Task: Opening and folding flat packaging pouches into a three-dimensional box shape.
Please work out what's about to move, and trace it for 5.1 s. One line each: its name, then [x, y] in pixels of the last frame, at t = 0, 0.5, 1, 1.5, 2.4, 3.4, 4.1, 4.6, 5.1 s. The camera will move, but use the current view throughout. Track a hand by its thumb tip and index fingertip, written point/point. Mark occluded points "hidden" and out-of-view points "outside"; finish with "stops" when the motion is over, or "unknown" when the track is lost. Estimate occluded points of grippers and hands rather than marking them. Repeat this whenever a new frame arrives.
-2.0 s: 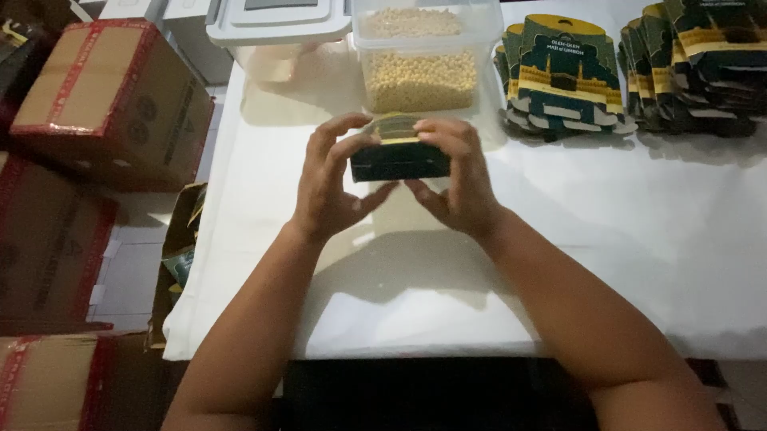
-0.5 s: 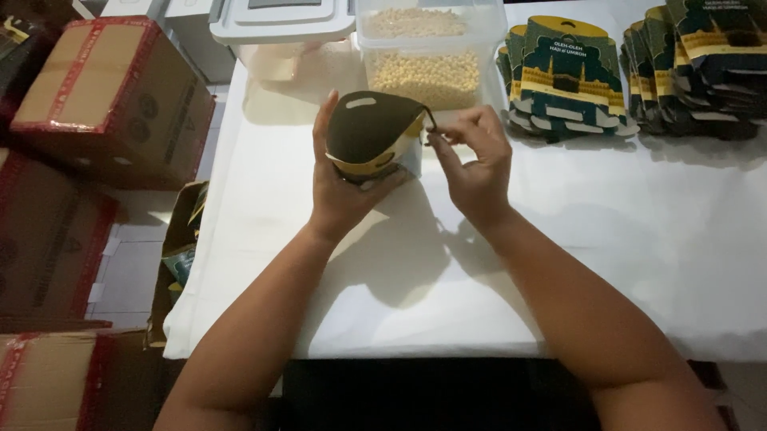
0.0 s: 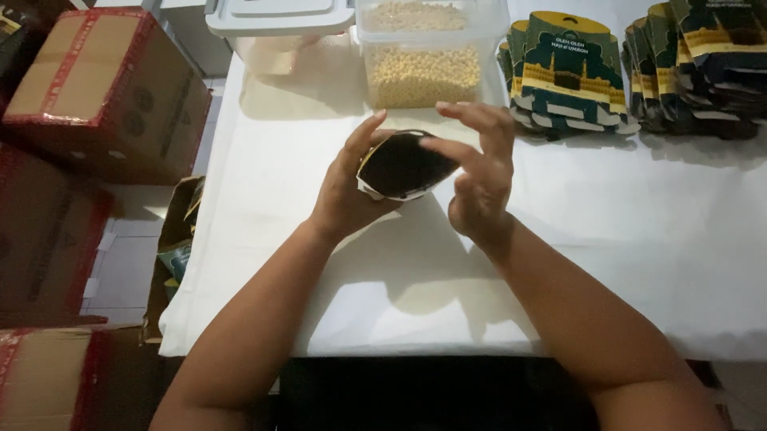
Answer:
green and yellow printed packaging box: [405, 164] [395, 154] [394, 153] [396, 158] [396, 158] [85, 192] hidden hidden hidden
green and yellow printed packaging box: [569, 65] [569, 65] [569, 65] [569, 65] [569, 65] [569, 65] [569, 65] [580, 75] [535, 85]
left hand: [405, 195]/[378, 112] [368, 166]/[375, 120] [361, 162]/[368, 125] [355, 168]/[361, 163] [356, 146]/[347, 96] [92, 215]/[57, 222] [370, 149]/[359, 122] [419, 170]/[415, 153] [412, 164]/[411, 146]
right hand: [468, 189]/[422, 150] [414, 167]/[408, 143] [406, 165]/[409, 139] [406, 175]/[435, 150] [436, 145]/[433, 141] [391, 214]/[380, 170] [404, 170]/[407, 153] [522, 89]/[580, 53] unknown

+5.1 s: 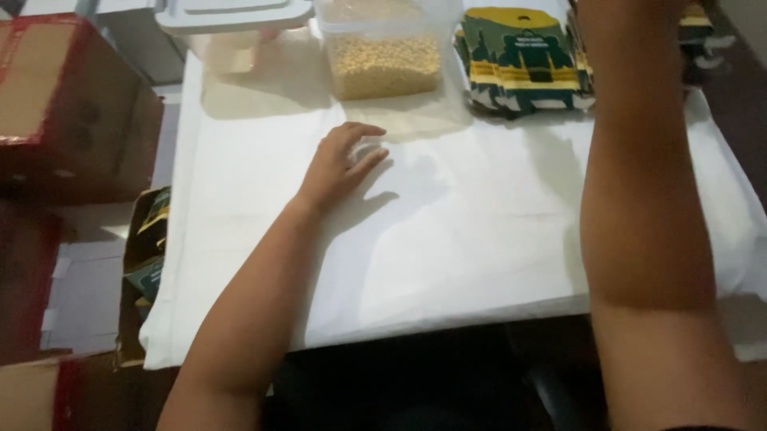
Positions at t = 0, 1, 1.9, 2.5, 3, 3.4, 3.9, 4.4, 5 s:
green and yellow printed packaging box: [493, 64] [373, 98] [378, 115] [381, 130] [374, 129] [377, 136] [375, 134] [377, 130] [395, 105]
left hand: [385, 148]/[382, 131] [370, 146]/[343, 117] [384, 176]/[342, 96] [364, 171]/[368, 143] [348, 134]/[346, 105] [372, 196]/[374, 146] [374, 191]/[354, 153] [360, 181]/[339, 128] [367, 145]/[352, 123]

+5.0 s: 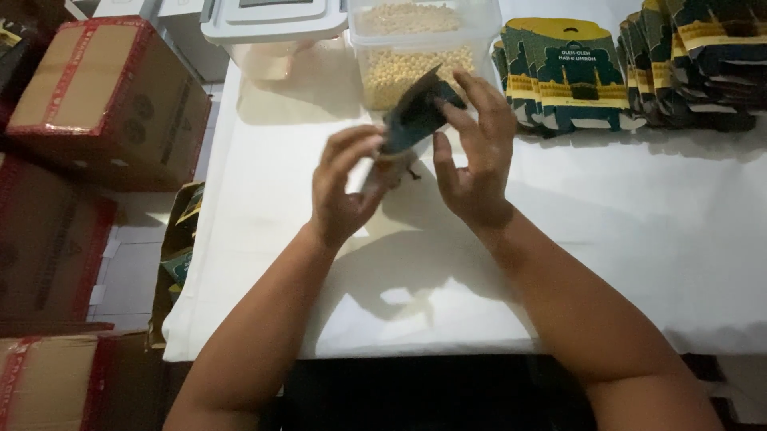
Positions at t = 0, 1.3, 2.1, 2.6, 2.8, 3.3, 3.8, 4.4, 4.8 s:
green and yellow printed packaging box: [415, 126] [386, 139] [405, 152] [400, 149] [400, 147] [401, 144] [384, 149] stops
left hand: [387, 161]/[372, 141] [398, 186]/[379, 168] [400, 167]/[397, 148] [407, 172]/[393, 147] [409, 171]/[393, 147] [407, 168]/[389, 140] [385, 161]/[374, 141] [388, 166]/[378, 153] [398, 171]/[398, 151]
right hand: [437, 130]/[441, 102] [398, 220]/[392, 170] [389, 171]/[405, 152] [396, 157]/[411, 154] [396, 157]/[413, 162] [410, 150]/[407, 129] [431, 163]/[393, 137] [396, 163]/[398, 151] [391, 162]/[392, 156]

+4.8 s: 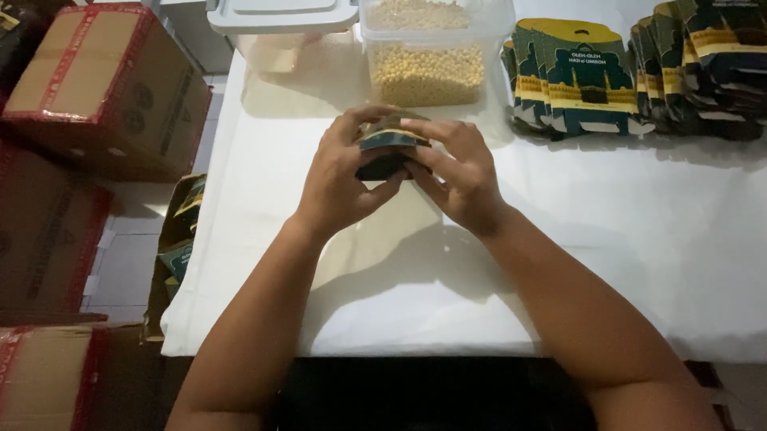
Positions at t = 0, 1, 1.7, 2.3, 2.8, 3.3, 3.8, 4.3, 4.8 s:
green and yellow printed packaging box: [388, 146] [387, 137] [389, 132] [401, 142] [416, 152] [411, 133] [401, 152] [404, 154] [413, 94]
left hand: [407, 170]/[407, 149] [395, 162]/[387, 125] [363, 130]/[324, 96] [416, 196]/[392, 130] [417, 194]/[406, 157] [416, 181]/[399, 136] [382, 163]/[381, 127] [402, 189]/[399, 133] [362, 141]/[335, 99]
right hand: [401, 161]/[402, 154] [408, 156]/[412, 131] [399, 179]/[436, 128] [423, 197]/[418, 151] [411, 166]/[432, 121] [404, 178]/[438, 104] [406, 178]/[429, 119] [401, 184]/[417, 135] [441, 118]/[526, 69]

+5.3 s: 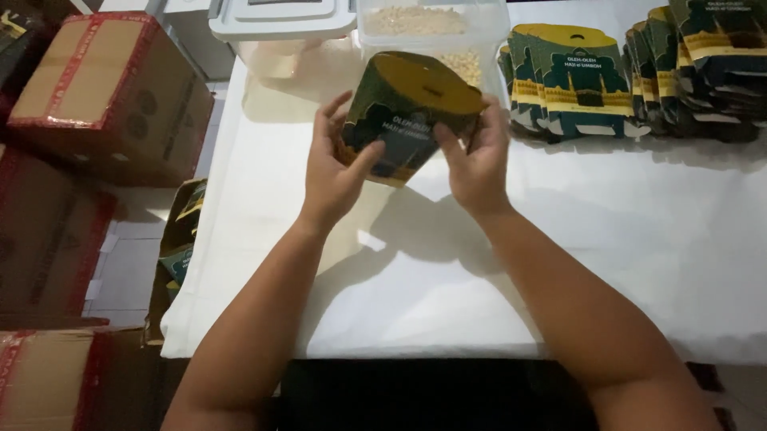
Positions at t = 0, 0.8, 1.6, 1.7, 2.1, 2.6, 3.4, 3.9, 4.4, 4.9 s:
green and yellow printed packaging box: [407, 119] [386, 141] [396, 154] [398, 151] [390, 149] [390, 149] [390, 158] [383, 154] [399, 154] [385, 147]
left hand: [388, 147]/[350, 94] [412, 180]/[349, 89] [418, 194]/[381, 112] [409, 195]/[379, 111] [356, 150]/[370, 118] [350, 151]/[360, 124] [353, 144]/[361, 138] [363, 141]/[363, 125] [366, 143]/[373, 125] [393, 197]/[376, 144]
right hand: [438, 129]/[455, 102] [428, 154]/[415, 119] [432, 187]/[420, 150] [425, 172]/[426, 159] [416, 158]/[414, 136] [408, 162]/[419, 133] [406, 164]/[421, 143] [393, 157]/[392, 124] [435, 144]/[422, 131] [408, 165]/[405, 133]

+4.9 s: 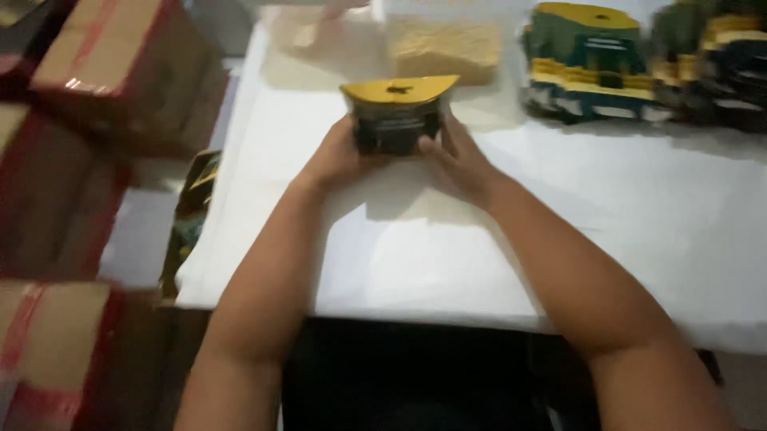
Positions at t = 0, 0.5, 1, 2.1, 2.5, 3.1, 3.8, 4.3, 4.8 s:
green and yellow printed packaging box: [399, 116] [115, 153] hidden hidden hidden hidden hidden hidden hidden
green and yellow printed packaging box: [603, 61] hidden hidden [611, 53] [544, 66] [402, 92] [385, 98] [409, 77] [408, 86]
left hand: [405, 167]/[390, 113] [108, 185]/[73, 179] [145, 200]/[128, 197] [412, 130]/[413, 121] [391, 106]/[403, 107] [375, 110]/[383, 85] [419, 178]/[366, 62] [413, 143]/[373, 62] [398, 144]/[391, 113]
right hand: [422, 133]/[420, 104] [412, 161]/[403, 135] [412, 164]/[406, 135] [584, 53]/[615, 34] unknown

